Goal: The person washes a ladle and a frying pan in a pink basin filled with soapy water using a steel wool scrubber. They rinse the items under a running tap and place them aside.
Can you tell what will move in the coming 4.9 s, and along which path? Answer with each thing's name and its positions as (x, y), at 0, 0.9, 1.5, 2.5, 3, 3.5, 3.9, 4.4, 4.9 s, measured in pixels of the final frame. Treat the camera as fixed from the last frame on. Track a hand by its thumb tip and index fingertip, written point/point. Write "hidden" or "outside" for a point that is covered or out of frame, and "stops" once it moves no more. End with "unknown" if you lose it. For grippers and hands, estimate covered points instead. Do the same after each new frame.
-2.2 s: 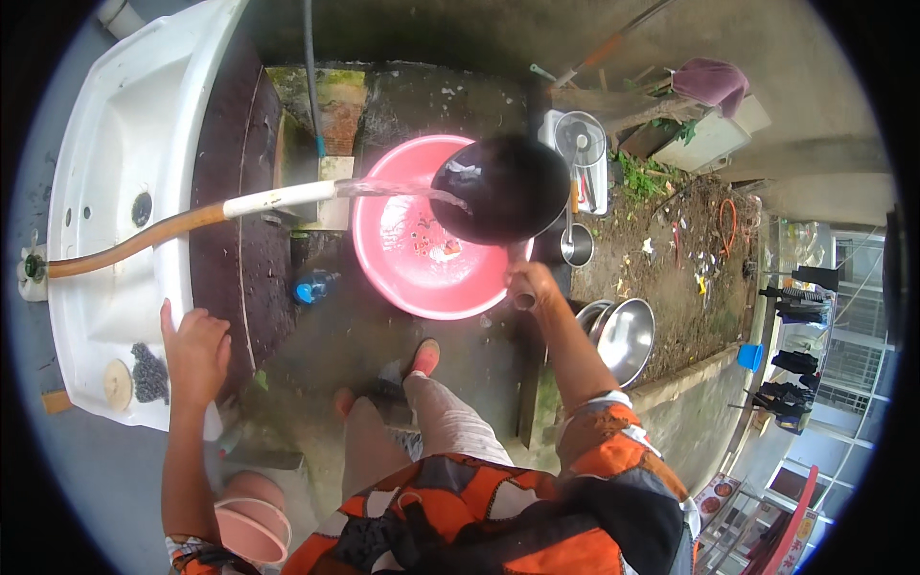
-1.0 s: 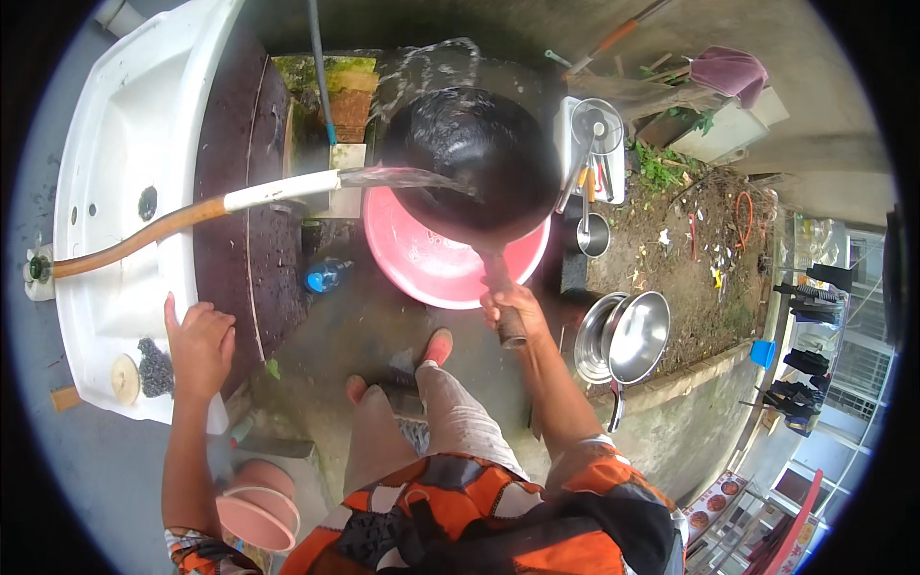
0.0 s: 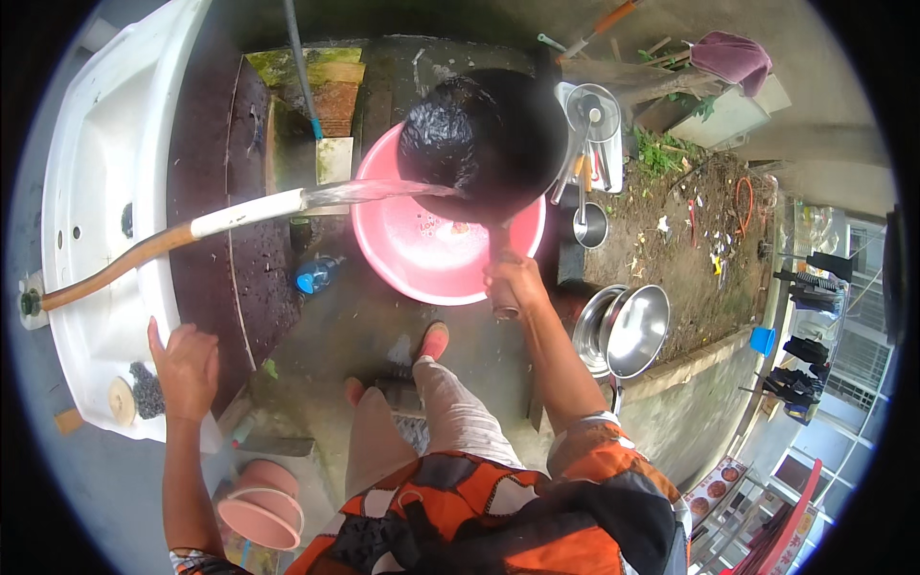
black wok with wooden handle: (483, 145) (467, 209) (442, 190) (450, 170) (465, 151) (492, 188) (531, 267) (543, 426) (649, 460)
left hand: (208, 350)/(210, 343) (210, 344)/(211, 337) (216, 339)/(214, 334) (204, 333)/(206, 330) (206, 332)/(207, 331) (202, 328)/(204, 325) (188, 313)/(190, 307) (194, 308)/(188, 290) (426, 366)/(429, 359)
right hand: (489, 267)/(490, 259) (520, 306)/(528, 299) (516, 323)/(522, 315) (498, 321)/(508, 306) (453, 227)/(457, 227) (461, 295)/(465, 291) (512, 389)/(523, 383) (515, 502)/(522, 500) (606, 471)/(604, 472)

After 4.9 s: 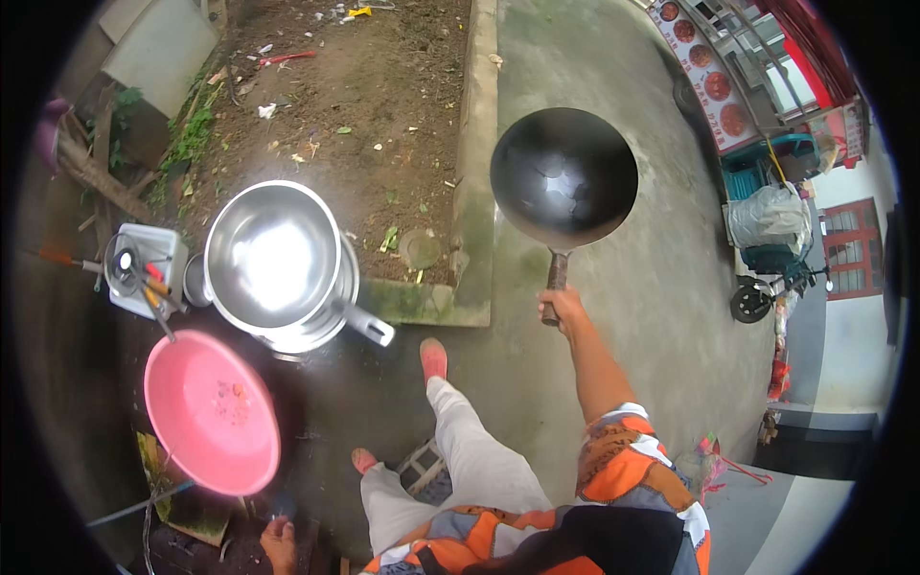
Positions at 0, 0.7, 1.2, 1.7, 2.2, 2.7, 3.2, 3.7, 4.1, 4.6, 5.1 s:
black wok with wooden handle: (563, 178) (489, 149) stops
stainless steel frying pan: (273, 256) (273, 256) (273, 256) (265, 265) (177, 450) (161, 452) (152, 468) (156, 468) (140, 440) (135, 436) (137, 430)
left hand: (287, 528)/(284, 522) (339, 462)/(336, 458) (356, 458)/(354, 458) (346, 518)/(341, 512) outside outside outside stops
right hand: (541, 285)/(543, 288) (467, 212)/(468, 212) (454, 243)/(460, 231) (335, 352)/(332, 347) (231, 504)/(237, 504) (216, 507)/(218, 504) (203, 512)/(207, 510) (209, 512)/(211, 509) (200, 500)/(199, 494) (191, 493)/(192, 492) (190, 488)/(192, 487)

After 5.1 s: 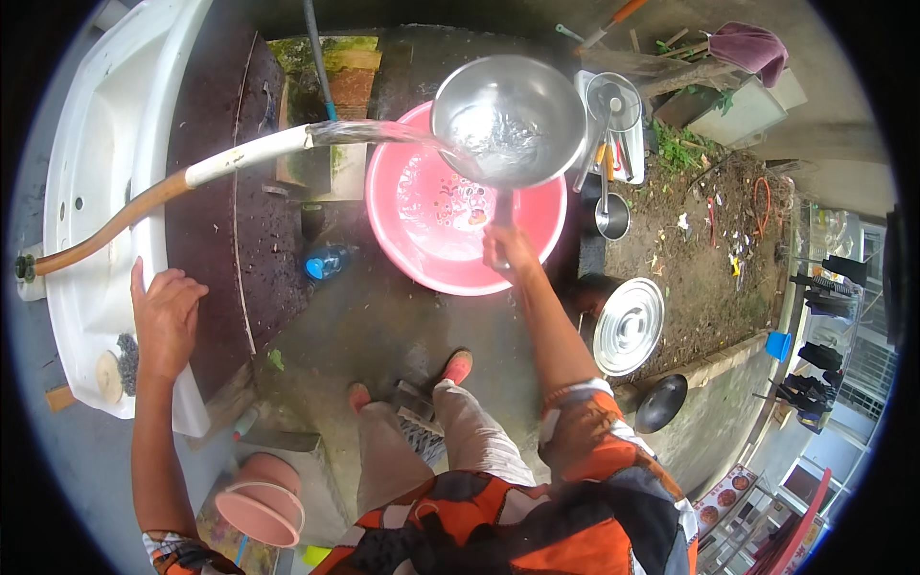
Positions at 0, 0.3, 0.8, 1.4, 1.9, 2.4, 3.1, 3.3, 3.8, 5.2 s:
stainless steel frying pan: (509, 122) (504, 125) (489, 136) (495, 189) (484, 184) (444, 135) (441, 102) (437, 117) (461, 149) (470, 201)
left hand: (188, 301)/(197, 293) (186, 301)/(196, 293) (185, 297)/(194, 290) (182, 289)/(193, 282) (183, 287)/(192, 280) (182, 285)/(192, 279) (181, 283)/(192, 275) (182, 281)/(192, 274) (182, 276)/(189, 271) (178, 269)/(186, 263)
right hand: (488, 231)/(491, 235) (487, 230)/(490, 230) (487, 239)/(492, 246) (481, 262)/(485, 265) (510, 287)/(521, 277) (475, 223)/(482, 214) (444, 178)/(444, 171) (446, 203)/(451, 199) (475, 246)/(480, 251) (512, 297)/(520, 287)

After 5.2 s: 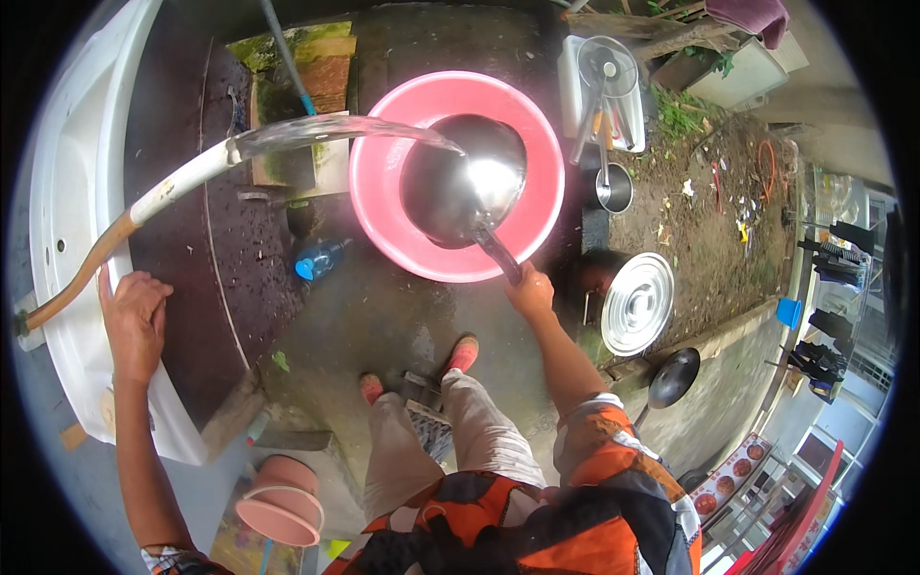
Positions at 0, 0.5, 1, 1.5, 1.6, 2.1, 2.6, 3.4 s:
stainless steel frying pan: (463, 181) (478, 160) (470, 140) (481, 183) (507, 161) (511, 117) (506, 118) (546, 198)
left hand: (154, 300)/(159, 293) (152, 296)/(158, 290) (151, 296)/(157, 290) (150, 295)/(157, 291) (150, 293)/(157, 289) (151, 292)/(157, 288) (152, 289)/(158, 286) (153, 275)/(156, 269)
right hand: (512, 284)/(520, 271) (492, 275)/(495, 270) (475, 248)/(474, 250) (492, 290)/(501, 299) (498, 274)/(506, 281) (493, 241)/(495, 243) (489, 237)/(492, 245) (522, 321)/(531, 316)

